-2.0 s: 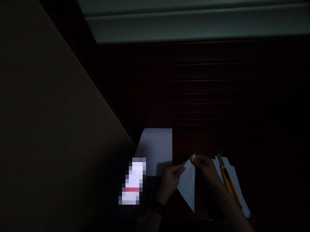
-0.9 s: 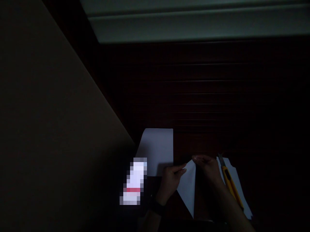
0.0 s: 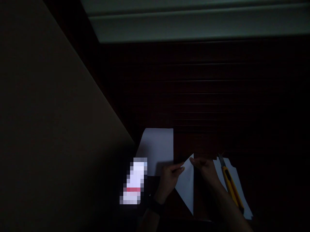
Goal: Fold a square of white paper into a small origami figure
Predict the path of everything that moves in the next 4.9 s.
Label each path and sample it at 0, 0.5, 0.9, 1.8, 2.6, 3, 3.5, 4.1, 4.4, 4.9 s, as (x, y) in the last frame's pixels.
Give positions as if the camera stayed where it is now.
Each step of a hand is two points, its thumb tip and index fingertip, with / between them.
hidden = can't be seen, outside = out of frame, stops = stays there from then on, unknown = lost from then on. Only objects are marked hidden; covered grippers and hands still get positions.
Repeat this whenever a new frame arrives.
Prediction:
folded white paper square: (186, 183) (187, 187) (185, 179) (183, 175) (183, 167) (184, 162) (184, 162) (184, 162) (184, 163) (188, 168)
left hand: (184, 168)/(185, 162) (186, 170)/(187, 165) (181, 166)/(182, 161) (178, 163)/(179, 158) (175, 160)/(176, 155) (176, 162)/(177, 161) (177, 161)/(175, 154) (175, 161)/(175, 156) (175, 161)/(175, 156) (178, 164)/(179, 159)
right hand: (193, 160)/(191, 162) (195, 158)/(193, 161) (190, 161)/(188, 165) (187, 163)/(188, 170) (189, 161)/(189, 168) (191, 159)/(189, 163) (190, 160)/(188, 165) (191, 160)/(189, 164) (191, 159)/(189, 163) (194, 158)/(194, 163)

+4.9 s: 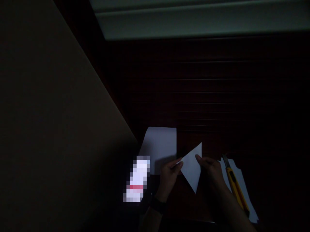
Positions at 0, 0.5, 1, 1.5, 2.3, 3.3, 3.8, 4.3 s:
folded white paper square: (192, 168) (192, 182) (190, 183) (187, 174) (191, 182) (193, 188) (193, 189) (190, 179)
left hand: (182, 163)/(183, 159) (186, 169)/(187, 165) (187, 167)/(189, 161) (181, 162)/(182, 156) (185, 166)/(187, 159) (189, 170)/(192, 164) (189, 171)/(192, 165) (184, 166)/(186, 159)
right hand: (198, 158)/(199, 163) (197, 159)/(197, 165) (197, 158)/(195, 162) (192, 163)/(191, 168) (194, 161)/(194, 165) (199, 159)/(201, 163) (201, 159)/(205, 163) (195, 160)/(192, 162)

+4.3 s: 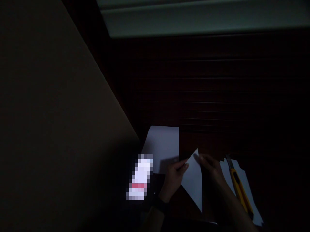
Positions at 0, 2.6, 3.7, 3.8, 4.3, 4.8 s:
folded white paper square: (194, 179) (183, 158) (178, 156) (177, 155) (175, 154) (173, 153)
left hand: (188, 166)/(190, 159) (180, 159)/(184, 156) (181, 159)/(187, 156) (180, 159)/(186, 155) (177, 157)/(182, 151) (176, 156)/(180, 149)
right hand: (199, 160)/(196, 162) (191, 165)/(191, 171) (187, 168)/(188, 178) (187, 169)/(187, 178) (186, 171)/(184, 179) (185, 175)/(184, 180)

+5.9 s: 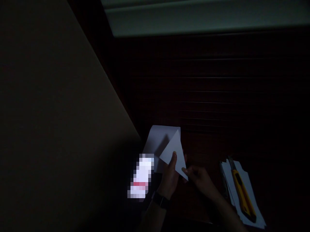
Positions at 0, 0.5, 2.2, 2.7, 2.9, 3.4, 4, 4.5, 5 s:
folded white paper square: (174, 153) (173, 153) (187, 166) (191, 162) (190, 158) (193, 164) (193, 172) (194, 182) (193, 163)
left hand: (176, 155)/(177, 149) (172, 154)/(174, 148) (189, 167)/(192, 166) (179, 160)/(193, 163) (187, 167)/(190, 164) (190, 173)/(188, 157) (185, 170)/(187, 164) (185, 174)/(188, 169) (175, 157)/(178, 153)

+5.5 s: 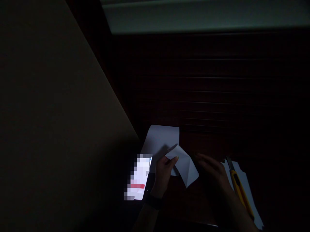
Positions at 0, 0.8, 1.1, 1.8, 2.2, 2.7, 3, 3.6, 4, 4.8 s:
folded white paper square: (184, 165) (183, 176) (187, 182) (190, 186) (190, 186) (190, 188) (191, 188) (191, 187) (193, 186) (192, 184)
left hand: (178, 158)/(178, 156) (180, 160)/(176, 152) (184, 163)/(181, 157) (186, 165)/(184, 160) (186, 165)/(184, 159) (186, 164)/(185, 162) (185, 164)/(185, 162) (183, 163)/(184, 161) stops
right hand: (201, 164)/(198, 155) (191, 173)/(190, 178) (190, 169)/(189, 160) (190, 171)/(190, 162) (191, 172)/(190, 163) (190, 173)/(190, 164) (190, 173)/(189, 163) (193, 164)/(199, 172) (196, 162)/(195, 165) (195, 163)/(194, 165)

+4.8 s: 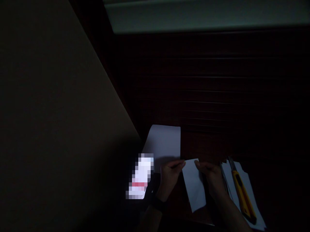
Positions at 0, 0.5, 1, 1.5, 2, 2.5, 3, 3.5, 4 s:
folded white paper square: (194, 184) (194, 184) (192, 180) (194, 195) (189, 192) (192, 171) (186, 173) (186, 173) (195, 196)
left hand: (184, 163)/(185, 161) (184, 163)/(185, 160) (181, 161)/(181, 158) (185, 169)/(183, 175) (180, 167)/(178, 167) (173, 156)/(183, 158) (182, 160)/(186, 162) (182, 161)/(185, 162) (186, 173)/(189, 169)
right hand: (197, 163)/(195, 165) (197, 163)/(194, 165) (196, 164)/(193, 167) (191, 175)/(194, 183) (191, 176)/(195, 185) (199, 164)/(198, 170) (194, 166)/(192, 171) (193, 167)/(192, 174) (197, 181)/(201, 189)

